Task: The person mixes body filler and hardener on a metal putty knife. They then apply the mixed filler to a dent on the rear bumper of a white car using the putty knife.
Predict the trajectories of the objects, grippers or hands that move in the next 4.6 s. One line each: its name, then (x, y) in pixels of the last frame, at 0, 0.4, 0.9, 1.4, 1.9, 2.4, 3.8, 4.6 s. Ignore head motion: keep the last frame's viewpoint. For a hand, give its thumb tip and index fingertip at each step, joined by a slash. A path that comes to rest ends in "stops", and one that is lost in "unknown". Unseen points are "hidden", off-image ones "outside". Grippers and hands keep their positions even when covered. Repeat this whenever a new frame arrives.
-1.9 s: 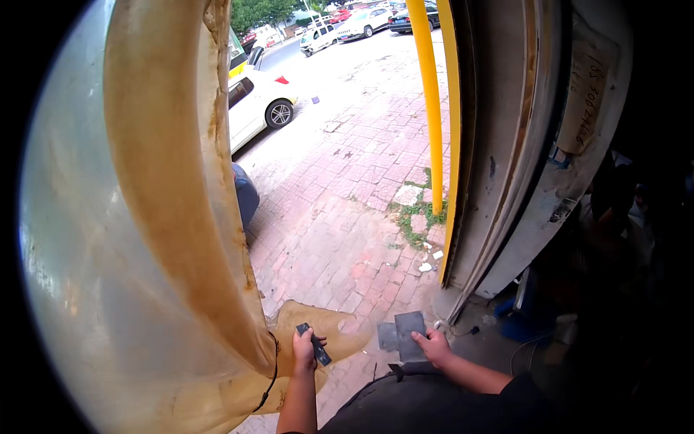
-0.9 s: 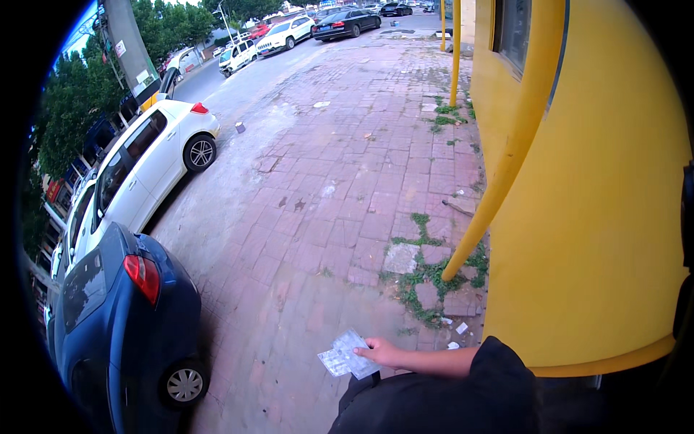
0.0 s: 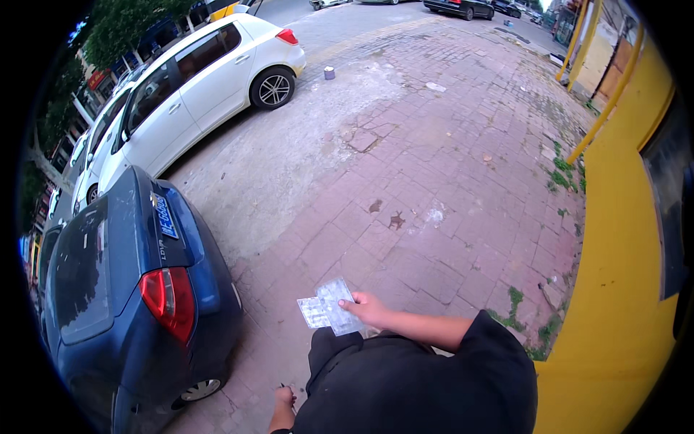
gray metal putty blades: (329, 308) (291, 222) (288, 141) (279, 94) (295, 69) (300, 42) (328, 63) (330, 66)
dark folded sandpaper: (283, 386) (255, 284) (245, 167) (254, 121) (261, 92) hidden (321, 63) (325, 68)
left hand: (287, 387)/(287, 386) (285, 344)/(285, 342) (248, 167)/(247, 169) (244, 213)/(242, 217) (264, 91)/(263, 94) (297, 80)/(298, 84) (324, 62)/(324, 63) (328, 67)/(327, 67)
right hand: (339, 304)/(338, 307) (300, 219)/(300, 224) (295, 140)/(294, 145) (284, 94)/(284, 99) (298, 70)/(298, 73) (302, 44)/(302, 48) (329, 62)/(330, 66) (335, 64)/(337, 67)

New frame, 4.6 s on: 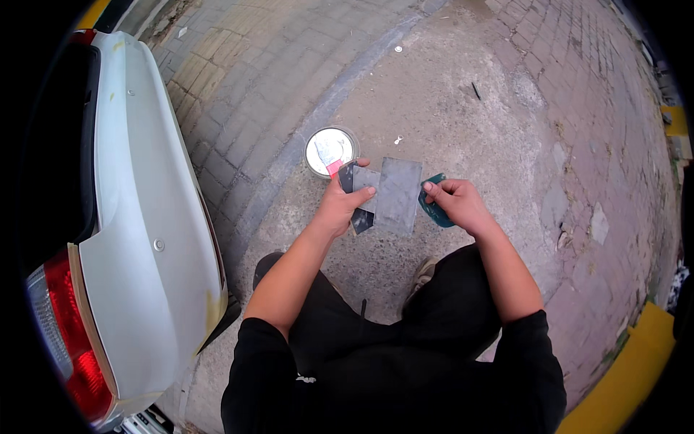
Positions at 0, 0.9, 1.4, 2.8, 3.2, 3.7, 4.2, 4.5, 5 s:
gray metal putty blades: (391, 195) (387, 222) stops
dark folded sandpaper: (355, 197) (361, 194) (377, 184) (390, 231) (370, 215) (342, 194) (347, 200) (350, 204) (354, 210)
teal plastic spreader: (436, 202) (424, 183) (413, 182) (395, 229) (397, 230) (399, 232) (413, 257) (418, 256) (400, 241)
left hand: (373, 192)/(367, 166) (370, 203)/(357, 188) (390, 192)/(388, 168) (394, 242)/(397, 195) (407, 250)/(415, 204) (336, 185)/(360, 153) (402, 257)/(420, 226) (402, 261)/(421, 228) (331, 177)/(374, 163)
right hand: (424, 187)/(430, 207) (422, 185)/(420, 168) (409, 192)/(409, 167) (378, 242)/(380, 233) (370, 262)/(369, 253) (380, 251)/(382, 246) (381, 266)/(369, 253) (394, 269)/(383, 253) (381, 257)/(384, 250)

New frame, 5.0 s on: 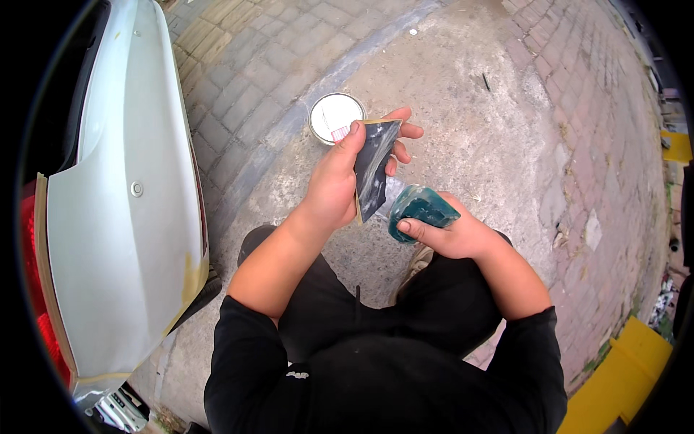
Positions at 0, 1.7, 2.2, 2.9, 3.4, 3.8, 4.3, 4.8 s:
dark folded sandpaper: (374, 165) (398, 172) (366, 150) (408, 176) (388, 163) (374, 155) (387, 164) (384, 196)
teal plastic spreader: (422, 210) (421, 191) (424, 194) (423, 214) (427, 193) (426, 169) (447, 177) (417, 246)
left hand: (354, 117)/(403, 114) (389, 135)/(428, 130) (338, 103)/(389, 89) (412, 181)/(438, 139) (405, 178)/(422, 140) (405, 162)/(404, 126) (399, 170)/(404, 127) (434, 253)/(462, 219)
right hand: (399, 228)/(401, 222) (408, 187)/(410, 182) (417, 187)/(410, 180) (401, 216)/(396, 206) (415, 193)/(414, 171) (431, 191)/(432, 160) (430, 179)/(422, 172) (394, 253)/(379, 231)

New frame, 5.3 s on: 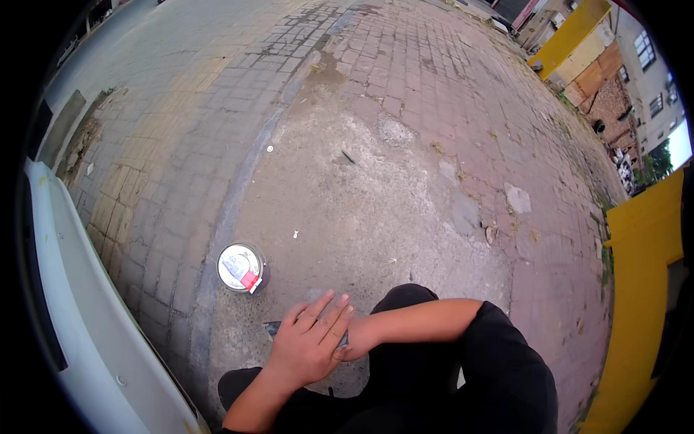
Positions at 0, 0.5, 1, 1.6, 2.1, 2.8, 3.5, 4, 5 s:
dark folded sandpaper: (273, 329) (279, 320) (293, 303) (305, 310) (295, 318) (307, 325) (335, 343) (307, 321) (298, 314)
teal plastic spreader: (344, 340) (336, 297) (331, 307) (345, 322) (341, 331) (342, 343) (336, 369) (337, 338) (328, 349)
left hand: (347, 346)/(347, 309) (293, 318)/(290, 297) (292, 308)/(284, 287) (327, 321)/(315, 292) (318, 328)/(307, 330) (328, 333)/(313, 337) (352, 355)/(335, 350) (328, 328)/(313, 330) (318, 319)/(310, 325)
right hand: (329, 359)/(314, 351) (324, 311)/(318, 301) (323, 319)/(314, 309) (329, 340)/(318, 335) (330, 345)/(317, 336) (328, 362)/(319, 355) (324, 383)/(315, 374) (319, 356)/(327, 356) (320, 351)/(319, 344)

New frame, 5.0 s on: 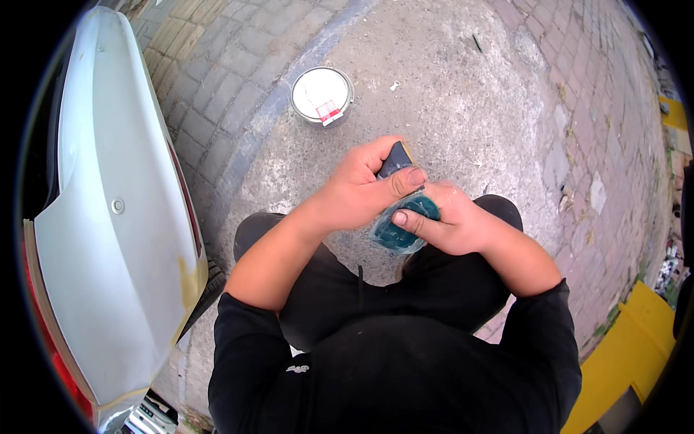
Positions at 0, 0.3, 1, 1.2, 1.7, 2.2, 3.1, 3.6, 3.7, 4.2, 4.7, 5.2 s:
dark folded sandpaper: (396, 162) (403, 168) (362, 122) (375, 168) (394, 183) (395, 196) (382, 158) (389, 192) (385, 189) (394, 152) (346, 148) (344, 150)
teal plastic spreader: (407, 221) (404, 230) (416, 208) (425, 197) (439, 193) (447, 192) (428, 186) (395, 220) (394, 221) (391, 203) (406, 182) (409, 171)
left hand: (422, 177)/(402, 181) (429, 184)/(409, 188) (390, 119)/(378, 116) (406, 199)/(400, 156) (413, 198)/(415, 169) (416, 205)/(418, 182) (408, 176)/(387, 154) (417, 204)/(385, 187) (416, 207)/(384, 189) (384, 121)/(389, 141) (295, 98)/(333, 109) (288, 104)/(326, 121)
right hand: (398, 220)/(396, 211) (399, 227)/(391, 216) (410, 207)/(404, 201) (432, 180)/(408, 185) (494, 136)/(409, 160) (471, 149)/(427, 179) (473, 166)/(389, 169) (375, 241)/(383, 239) (378, 236)/(382, 233) (378, 214)/(374, 203) (378, 209)/(384, 162) (391, 172)/(378, 159)

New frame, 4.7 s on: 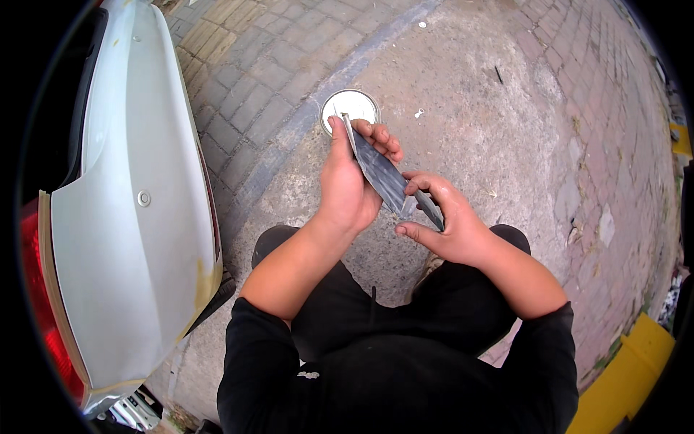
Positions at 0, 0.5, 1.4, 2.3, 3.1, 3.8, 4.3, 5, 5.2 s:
dark folded sandpaper: (377, 171) (376, 173) (397, 172) (414, 175) (452, 226) (447, 225) (466, 240) (415, 184) (455, 227)
teal plastic spreader: (429, 208) (433, 197) (468, 182) (453, 202) (443, 261) (455, 263) (450, 272) (437, 232) (440, 257)
left hand: (334, 119)/(369, 134) (328, 123)/(364, 144) (388, 138)/(429, 161) (424, 187)/(428, 167) (461, 239)/(449, 210) (457, 249)/(444, 220) (469, 251)/(457, 221) (412, 178)/(412, 179) (455, 224)/(443, 210)
right hand: (401, 232)/(411, 187) (417, 198)/(404, 184) (462, 179)/(443, 155) (435, 209)/(422, 193) (415, 268)/(409, 255) (423, 270)/(416, 255) (419, 267)/(410, 259) (424, 239)/(420, 229) (415, 256)/(406, 239)

